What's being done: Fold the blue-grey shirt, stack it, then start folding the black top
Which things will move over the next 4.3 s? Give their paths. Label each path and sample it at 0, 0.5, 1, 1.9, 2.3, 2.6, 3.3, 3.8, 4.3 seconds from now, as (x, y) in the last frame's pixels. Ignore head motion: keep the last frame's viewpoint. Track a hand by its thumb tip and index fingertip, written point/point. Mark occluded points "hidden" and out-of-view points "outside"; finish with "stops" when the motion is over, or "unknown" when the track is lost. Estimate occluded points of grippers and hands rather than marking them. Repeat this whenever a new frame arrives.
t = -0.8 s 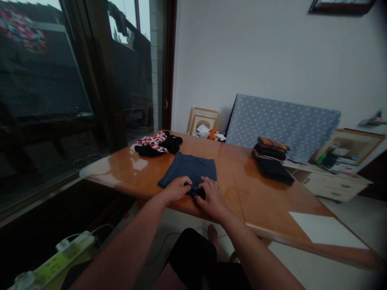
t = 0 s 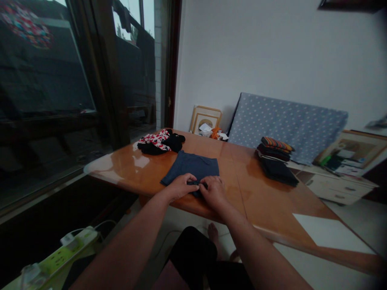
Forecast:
right hand: (201, 185)/(201, 185) (205, 199)/(203, 194) (201, 193)/(199, 192) (201, 193)/(200, 191) (202, 188)/(203, 189) (205, 192)/(200, 190) (205, 193)/(200, 191) (208, 193)/(205, 194) (220, 194)/(217, 188)

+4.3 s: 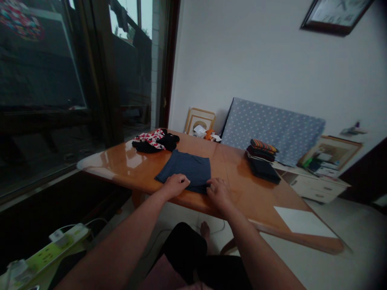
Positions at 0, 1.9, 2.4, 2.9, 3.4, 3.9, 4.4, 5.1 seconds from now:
blue-grey shirt: (187, 170) (188, 169) (188, 169) (187, 165) (205, 176) (221, 182) (221, 189) (216, 189)
left hand: (189, 182)/(188, 185) (187, 177)/(184, 171) (210, 195)/(207, 186) (205, 184)/(206, 186) (233, 193)/(232, 194) (258, 200)/(251, 193) (198, 157)/(198, 157) (197, 157)/(198, 156)
right hand: (211, 189)/(208, 184) (209, 169)/(206, 172) (215, 164)/(216, 166) unknown

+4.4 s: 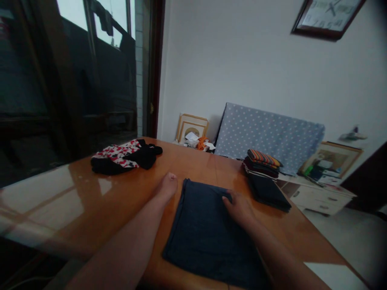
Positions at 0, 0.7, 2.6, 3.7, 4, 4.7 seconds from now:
blue-grey shirt: (210, 228) (202, 228) (201, 230) (201, 230) (201, 230) (204, 223)
left hand: (179, 180)/(179, 180) (177, 181)/(178, 178) (188, 184)/(189, 185) (186, 189)/(188, 187) (186, 188)/(188, 189) (184, 192)/(189, 187)
right hand: (224, 197)/(226, 192) (185, 186)/(189, 189) (189, 186)/(186, 185) (183, 215)/(184, 217) (179, 218)/(178, 220) (171, 249)/(162, 251)

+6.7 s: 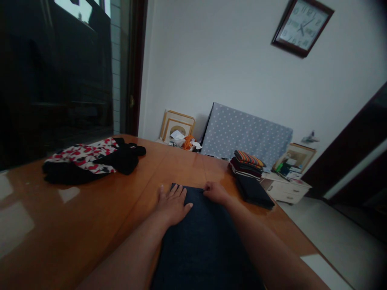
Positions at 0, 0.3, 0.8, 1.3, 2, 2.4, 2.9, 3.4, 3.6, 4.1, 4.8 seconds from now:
left hand: (192, 203)/(187, 191) (191, 199)/(184, 188) (193, 203)/(184, 189) (193, 203)/(184, 189) (193, 203)/(184, 189) (191, 199)/(182, 187) (179, 186)/(180, 184) (185, 200)/(183, 191) (185, 200)/(183, 191) (185, 200)/(182, 190) (181, 190)/(177, 182)
right hand: (207, 194)/(206, 192) (207, 192)/(207, 190) (205, 192)/(204, 191) (210, 196)/(214, 187) (213, 214)/(217, 201) (209, 231)/(212, 211) (172, 261)/(174, 224) (153, 284)/(165, 235) (182, 264)/(182, 232) (224, 252)/(224, 231) (262, 246)/(260, 258)

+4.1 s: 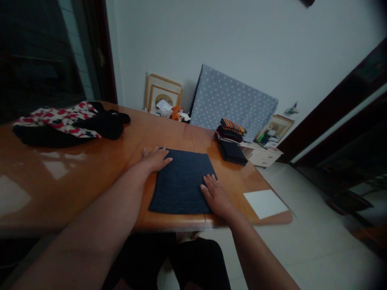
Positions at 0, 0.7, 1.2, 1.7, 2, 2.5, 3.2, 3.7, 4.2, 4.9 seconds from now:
left hand: (172, 159)/(169, 153) (167, 151)/(164, 146) (169, 158)/(168, 153) (161, 149)/(159, 149) (162, 151)/(160, 151) (157, 171)/(152, 163) (156, 180)/(152, 175) (157, 181)/(152, 178) stops
right hand: (202, 188)/(203, 178) (230, 183)/(228, 191) (228, 182)/(227, 190) (231, 183)/(228, 190) (233, 183)/(229, 189) (232, 184)/(228, 189) (233, 186)/(229, 191) stops

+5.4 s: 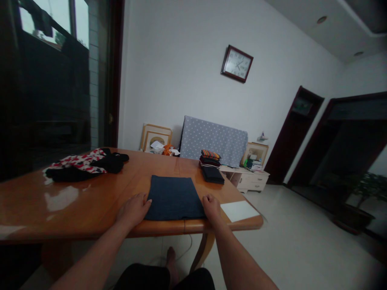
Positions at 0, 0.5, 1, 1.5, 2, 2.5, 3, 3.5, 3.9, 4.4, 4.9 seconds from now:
left hand: (150, 200)/(146, 196) (150, 200)/(146, 196) (150, 200)/(146, 197) (150, 200)/(147, 197) (149, 202)/(146, 198) (149, 202)/(147, 200) (149, 183)/(149, 178) (157, 180)/(160, 174) (157, 183)/(158, 179) (156, 182)/(158, 180) (153, 192)/(156, 188)

